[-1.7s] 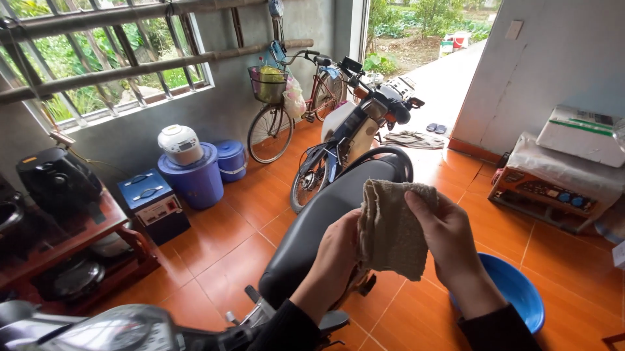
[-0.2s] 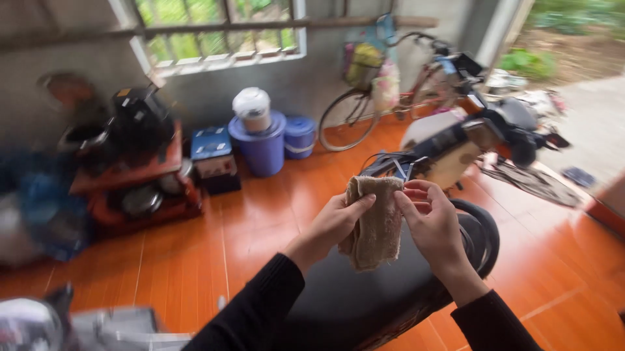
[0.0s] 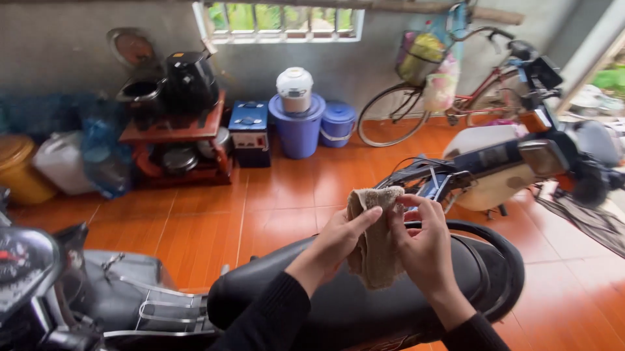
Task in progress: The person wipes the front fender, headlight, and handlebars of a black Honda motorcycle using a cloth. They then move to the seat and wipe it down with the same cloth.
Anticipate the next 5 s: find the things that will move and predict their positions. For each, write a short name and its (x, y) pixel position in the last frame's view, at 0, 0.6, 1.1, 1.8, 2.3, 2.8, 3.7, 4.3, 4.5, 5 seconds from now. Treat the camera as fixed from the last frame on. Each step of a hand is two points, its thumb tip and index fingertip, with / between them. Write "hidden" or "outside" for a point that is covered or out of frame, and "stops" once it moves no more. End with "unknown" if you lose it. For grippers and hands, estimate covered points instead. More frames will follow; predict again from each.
beige cleaning cloth: (375, 236) (318, 235) (326, 271) (311, 251) (319, 259) (338, 270) (367, 287) (287, 275) (236, 299) (199, 319)
left hand: (380, 211)/(386, 212) (338, 245)/(331, 230) (358, 289)/(344, 255) (337, 256)/(325, 232) (346, 266)/(332, 238) (359, 282)/(350, 245) (383, 294)/(378, 259) (306, 279)/(291, 259) (262, 279)/(245, 284) (223, 303)/(204, 322)
right hand: (395, 213)/(400, 201) (402, 253)/(403, 227) (400, 247)/(397, 213) (400, 240)/(395, 209) (398, 241)/(392, 212) stops

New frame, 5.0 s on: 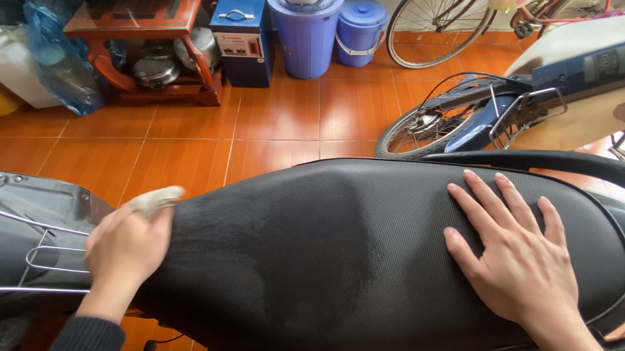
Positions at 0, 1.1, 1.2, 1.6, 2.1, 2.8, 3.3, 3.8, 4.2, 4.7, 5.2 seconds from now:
beige cleaning cloth: (142, 210) (169, 252) (274, 307) (231, 223) (276, 193) (327, 157) (187, 202) (288, 194) (356, 180) (455, 253) (536, 266)
left hand: (173, 203)/(154, 215) (220, 268)/(189, 230) (290, 318)/(274, 263) (260, 236)/(248, 208) unknown
right hand: (446, 234)/(450, 184) (451, 233)/(455, 185) (454, 234)/(456, 185) (455, 234)/(456, 189) (448, 232)/(449, 186) (461, 224)/(453, 188) (462, 226)/(456, 188) (462, 231)/(455, 187) (474, 225)/(464, 188) (390, 290)/(388, 231) (490, 282)/(488, 226)

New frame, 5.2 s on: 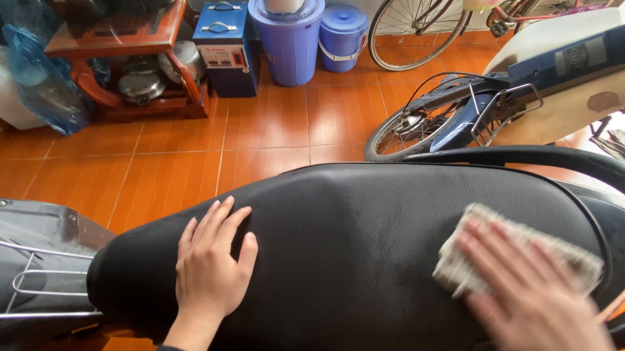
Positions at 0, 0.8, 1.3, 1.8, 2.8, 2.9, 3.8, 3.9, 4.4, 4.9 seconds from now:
beige cleaning cloth: (516, 258) (504, 262) (454, 220) (509, 187) (329, 269) (296, 238) (371, 180) (409, 267) (381, 275) (419, 251)
left hand: (249, 236)/(247, 209) (245, 235)/(245, 207) (245, 235)/(246, 207) (244, 235)/(245, 208) (343, 296)/(340, 239) (312, 276)/(309, 225) (392, 211)/(394, 176) (420, 299)/(438, 251) (386, 310)/(408, 262) (436, 291)/(451, 241)
right hand: (474, 277)/(469, 222) (460, 292)/(449, 230) (417, 262)/(395, 211) (464, 222)/(450, 174) (459, 228)/(461, 179) (461, 225)/(466, 178) (482, 220)/(481, 178) (484, 222)/(481, 180) (487, 227)/(483, 182) (501, 229)/(492, 178)

